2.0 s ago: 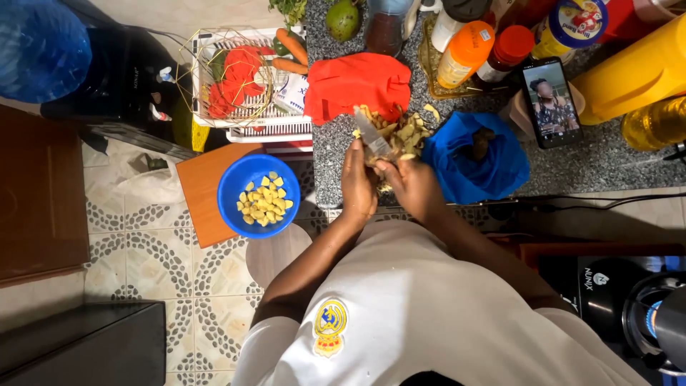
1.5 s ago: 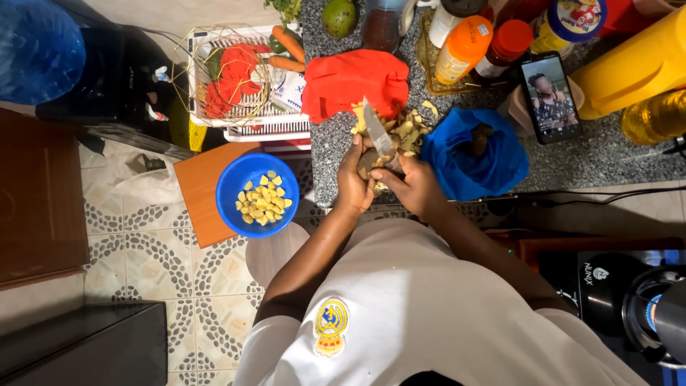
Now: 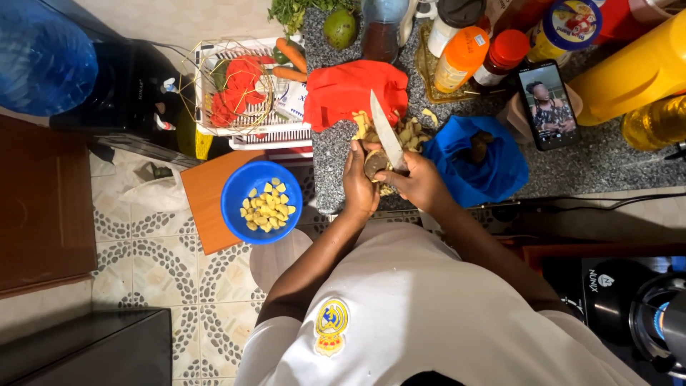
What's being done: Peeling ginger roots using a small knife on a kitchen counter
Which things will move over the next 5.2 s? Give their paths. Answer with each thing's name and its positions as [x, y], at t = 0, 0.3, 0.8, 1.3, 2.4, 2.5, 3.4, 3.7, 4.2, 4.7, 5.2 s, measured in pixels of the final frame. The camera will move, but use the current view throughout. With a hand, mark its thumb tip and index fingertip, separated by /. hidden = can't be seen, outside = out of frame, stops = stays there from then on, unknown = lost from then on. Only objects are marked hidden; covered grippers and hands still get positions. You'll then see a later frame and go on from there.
kitchen knife with white handle: [392, 148] [383, 155] [370, 167] [391, 149] [358, 164] [377, 145] [360, 166] [359, 169] [370, 161] [397, 135] [399, 137]
small brown ginger piece with yellow flesh: [375, 164] [374, 172] [369, 168] [375, 171] [366, 154] [366, 158] [368, 160] [367, 159] [369, 167] [379, 147] [385, 149]
left hand: [350, 143]/[376, 147] [350, 146]/[371, 153] [344, 153]/[361, 143] [340, 147]/[381, 155] [346, 142]/[367, 138] [350, 141]/[361, 138] [351, 147]/[365, 145] [342, 145]/[367, 144] [332, 146]/[370, 146] [363, 142]/[370, 140] [373, 143]/[381, 133]
right hand: [376, 173]/[387, 171] [375, 175]/[383, 185] [383, 170]/[386, 207] [380, 176]/[384, 173] [370, 176]/[378, 193] [394, 150]/[387, 180] [359, 173]/[380, 181] [367, 183]/[380, 191] [364, 177]/[387, 183] [380, 158]/[395, 158] [385, 159]/[405, 157]

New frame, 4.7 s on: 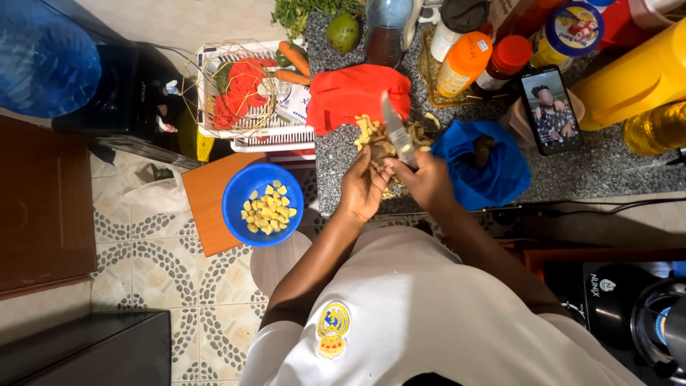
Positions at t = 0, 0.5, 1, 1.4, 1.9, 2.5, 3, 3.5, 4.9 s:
kitchen knife with white handle: [401, 140] [403, 142] [394, 145] [386, 147] [377, 161] [390, 143] [393, 142] [378, 153] [387, 141]
small brown ginger piece with yellow flesh: [383, 152] [389, 155] [388, 154] [376, 171] [374, 173] [369, 162] [379, 167] [374, 168] [375, 155]
left hand: [367, 147]/[374, 145] [377, 149]/[385, 138] [380, 154]/[381, 141] [367, 138]/[381, 133] [361, 148]/[372, 142] [344, 143]/[374, 144] [370, 142]/[385, 149] [364, 141]/[373, 148] [357, 135]/[376, 138]
right hand: [384, 163]/[399, 163] [389, 164]/[409, 163] [387, 162]/[406, 177] [391, 157]/[399, 193] [369, 174]/[385, 185] [412, 140]/[398, 185] [378, 173]/[381, 162] [380, 170]/[394, 194] [375, 157]/[387, 155]

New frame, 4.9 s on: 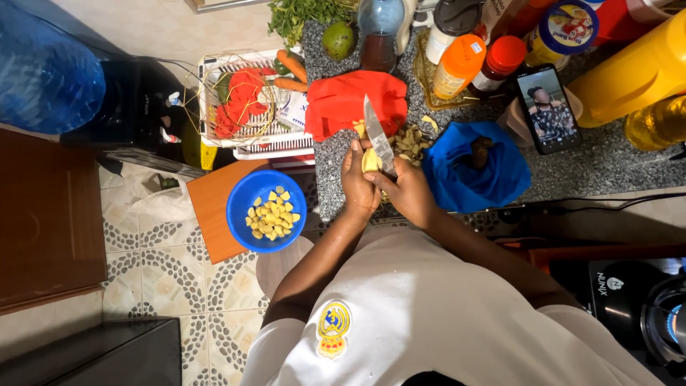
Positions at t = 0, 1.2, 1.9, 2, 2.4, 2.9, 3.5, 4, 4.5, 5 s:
kitchen knife with white handle: [383, 148] [394, 134] [368, 166] [369, 168] [370, 171] [371, 158] [371, 162] [382, 157] [412, 142] [390, 154]
small brown ginger piece with yellow flesh: [371, 162] [357, 155] [351, 157] [352, 155] [352, 158] [350, 154] [358, 164] [364, 160] [363, 157] [371, 171]
left hand: [352, 142]/[372, 145] [345, 137]/[363, 137] [325, 141]/[343, 137] [328, 143]/[344, 140] [327, 146]/[344, 144] [329, 137]/[347, 136] [339, 140]/[354, 144] [344, 141]/[363, 143] [353, 137]/[372, 138] [370, 145]/[381, 151]
right hand: [371, 163]/[383, 161] [398, 150]/[408, 167] [377, 188]/[384, 192] [375, 191]/[383, 191] [378, 193]/[383, 195] [379, 182]/[381, 176] [366, 174]/[374, 190] [382, 168]/[390, 197] [405, 163]/[410, 152] [372, 181]/[388, 176]

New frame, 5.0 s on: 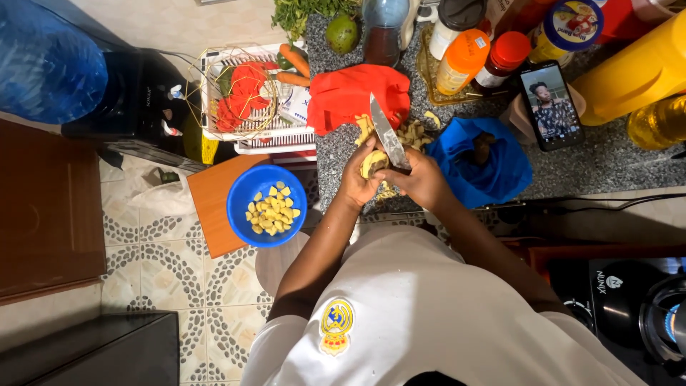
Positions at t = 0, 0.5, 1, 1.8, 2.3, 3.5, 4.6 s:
kitchen knife with white handle: [393, 147] [388, 152] [378, 155] [369, 168] [401, 142] [410, 136] [414, 133]
small brown ginger piece with yellow flesh: [374, 164] [375, 169] [375, 169] [376, 160] [381, 149] [393, 145] [378, 146]
left hand: [373, 138]/[384, 144] [377, 147]/[386, 133] [372, 146]/[376, 138] [364, 145]/[375, 145] [367, 139]/[381, 130] [381, 146]/[386, 126] [366, 143]/[374, 134]
right hand: [375, 174]/[391, 169] [378, 174]/[386, 179] [379, 169]/[397, 186] [374, 182]/[398, 189] [385, 158]/[396, 169] [391, 158]/[412, 158] [399, 151]/[408, 152]

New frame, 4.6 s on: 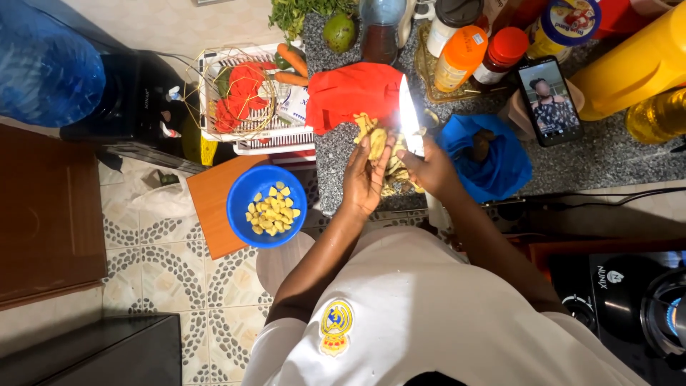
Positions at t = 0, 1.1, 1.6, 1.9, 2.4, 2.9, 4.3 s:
kitchen knife with white handle: [413, 131] [390, 138] [371, 155] [365, 159] [387, 143] [497, 124] [410, 150]
small brown ginger piece with yellow flesh: [377, 144] [363, 151] [357, 156] [368, 160] [372, 165] [280, 183] hidden
larger brown ginger root: [481, 144] [481, 144] [481, 144] [481, 144] [481, 144] hidden [390, 166]
left hand: [365, 141]/[373, 132] [353, 135]/[370, 128] [328, 135]/[366, 137] [331, 140]/[376, 144] [370, 158]/[373, 138] [275, 181]/[269, 178] [385, 149]/[391, 153]
right hand: [398, 149]/[407, 149] [394, 157]/[401, 166] [377, 176]/[386, 180] [373, 182]/[380, 175] [387, 171]/[395, 172] [486, 144]/[502, 135] [418, 162]/[414, 164]

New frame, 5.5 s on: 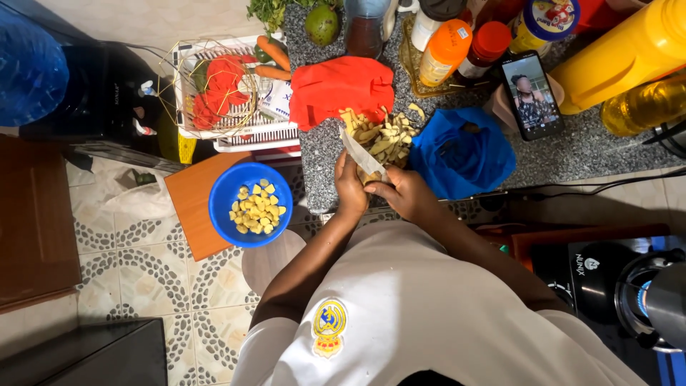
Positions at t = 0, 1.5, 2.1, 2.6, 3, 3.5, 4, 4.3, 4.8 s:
kitchen knife with white handle: [369, 164] [365, 147] [369, 154] [357, 163] [372, 146] [398, 129] [393, 128] [387, 129] [379, 141]
larger brown ginger root: [370, 175] [366, 156] [365, 167] [365, 166] [365, 155] [382, 147] [376, 145] [375, 147] [371, 157]
left hand: [349, 150]/[359, 147] [345, 139]/[362, 129] [346, 135]/[366, 129] [331, 141]/[363, 149] [348, 134]/[369, 128] [375, 151]/[384, 128] [382, 151]/[374, 126] [382, 152]/[371, 127] [357, 135]/[372, 133]
right hand: [363, 182]/[375, 181] [367, 164]/[388, 177] [363, 170]/[383, 179] [364, 184]/[385, 187] [380, 157]/[387, 186] [386, 164]/[404, 158] [389, 154]/[400, 168] [386, 152]/[395, 170] [389, 153]/[399, 184]

